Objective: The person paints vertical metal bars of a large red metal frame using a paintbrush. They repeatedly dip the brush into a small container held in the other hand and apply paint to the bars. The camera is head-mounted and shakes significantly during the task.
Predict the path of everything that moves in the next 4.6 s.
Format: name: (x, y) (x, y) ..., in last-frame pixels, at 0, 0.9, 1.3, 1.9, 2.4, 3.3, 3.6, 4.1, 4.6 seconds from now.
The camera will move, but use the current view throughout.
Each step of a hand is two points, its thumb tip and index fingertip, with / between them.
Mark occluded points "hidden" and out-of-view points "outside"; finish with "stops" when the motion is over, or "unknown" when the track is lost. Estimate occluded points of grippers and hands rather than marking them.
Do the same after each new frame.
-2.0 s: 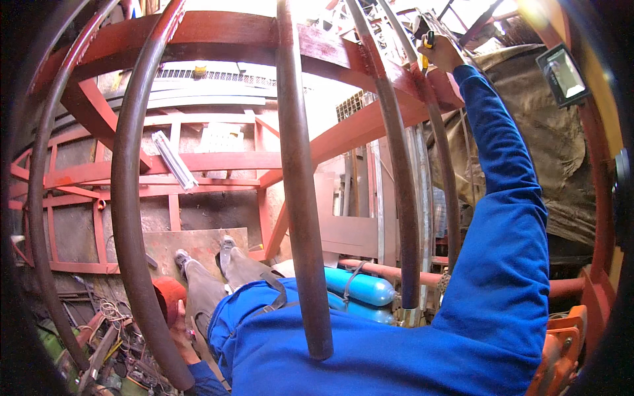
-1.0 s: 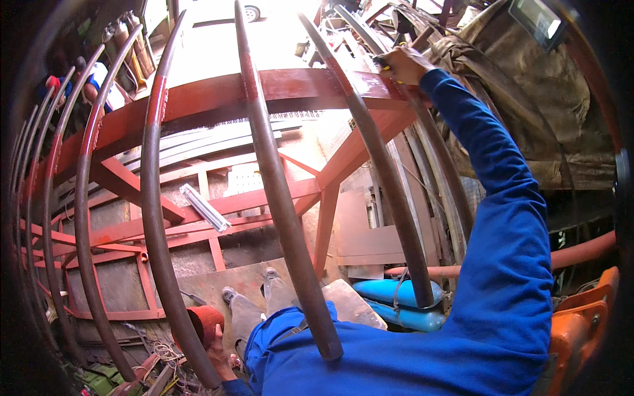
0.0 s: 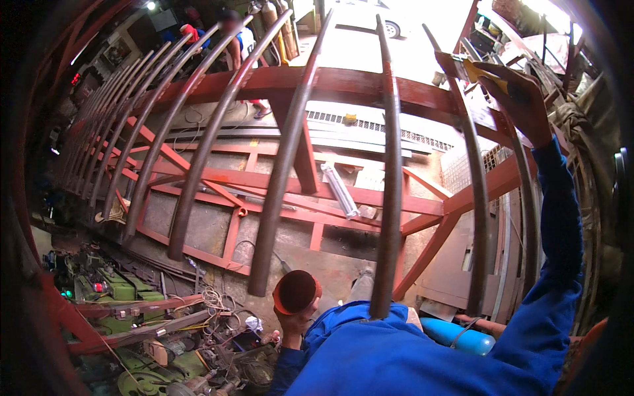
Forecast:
paintbrush with yellow and black handle: (477, 74) (278, 52) (256, 28) (240, 33) (247, 59) (248, 56) (255, 40) (218, 42) (191, 75)
small red paint container: (297, 293) (233, 313) (215, 301) (204, 292) (202, 291) (202, 286) (213, 281) (223, 295) (220, 319)
left hand: (319, 303)/(295, 284) (251, 319)/(228, 308) (234, 306)/(209, 296) (223, 300)/(200, 289) (223, 298)/(203, 287) (229, 298)/(204, 286) (239, 294)/(210, 283) (246, 297)/(212, 290) (240, 318)/(210, 321)
right hand: (490, 82)/(485, 66) (277, 49)/(277, 42) (244, 32)/(262, 35) (233, 37)/(238, 40) (249, 47)/(260, 54) (247, 41)/(258, 48) (248, 36)/(258, 44) (210, 35)/(224, 39) (189, 65)/(202, 62)

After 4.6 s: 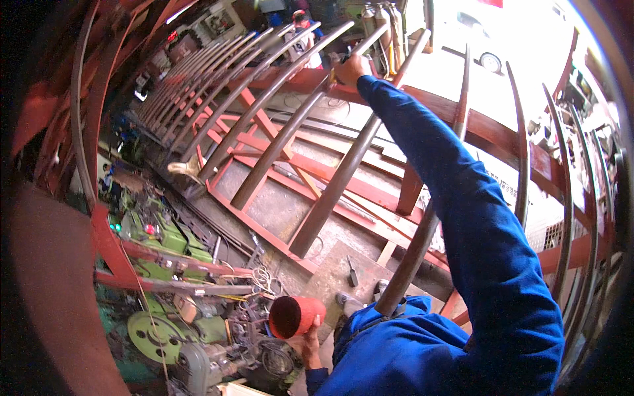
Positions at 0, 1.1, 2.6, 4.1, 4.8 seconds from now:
paintbrush with yellow and black handle: (335, 69) (202, 279) (308, 32) (346, 57) (341, 48)
small red paint container: (296, 316) (236, 291) (214, 278) (214, 268) (214, 269)
left hand: (318, 320)/(283, 313) (255, 305)/(216, 288) (232, 285)/(207, 278) (232, 273)/(207, 261) (231, 274)/(206, 264)
right hand: (335, 58)/(348, 60) (207, 289)/(201, 281) (296, 21)/(309, 19) (348, 40)/(356, 45) (344, 32)/(355, 42)

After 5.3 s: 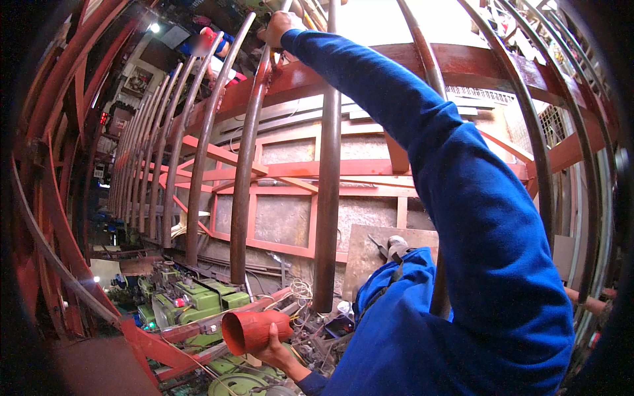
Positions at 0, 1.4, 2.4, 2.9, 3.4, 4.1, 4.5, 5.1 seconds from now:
paintbrush with yellow and black handle: (271, 49) (217, 81) (225, 85) (217, 70) (224, 81) (222, 75) (221, 67) (230, 78)
small red paint container: (255, 331) (237, 333) (227, 320) (227, 316) (227, 326) (227, 334) stops
left hand: (273, 326)/(245, 328) (249, 328)/(233, 334) (239, 315)/(222, 320) (242, 313)/(221, 318) (240, 320)/(220, 327) (238, 326)/(218, 333) stops
right hand: (256, 36)/(276, 32) (206, 75)/(225, 69) (219, 77)/(236, 73) (210, 64)/(225, 63) (218, 75)/(233, 73) (216, 65)/(232, 64) (212, 62)/(226, 59) (228, 69)/(243, 66)

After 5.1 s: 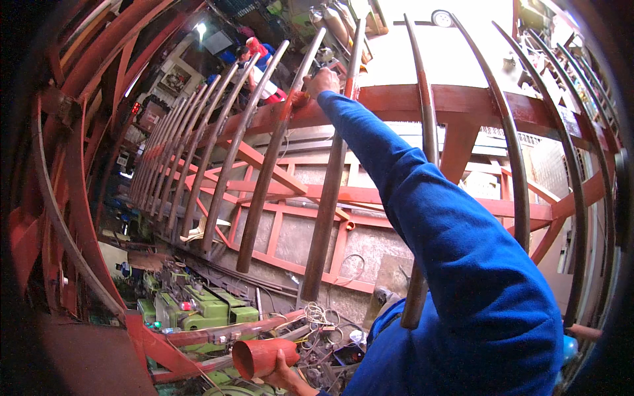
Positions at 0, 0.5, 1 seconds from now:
left hand: (280, 352)/(250, 355) (281, 357)/(251, 377) (280, 356)/(251, 367)
right hand: (305, 79)/(319, 80) (290, 64)/(304, 66) (297, 71)/(312, 71)

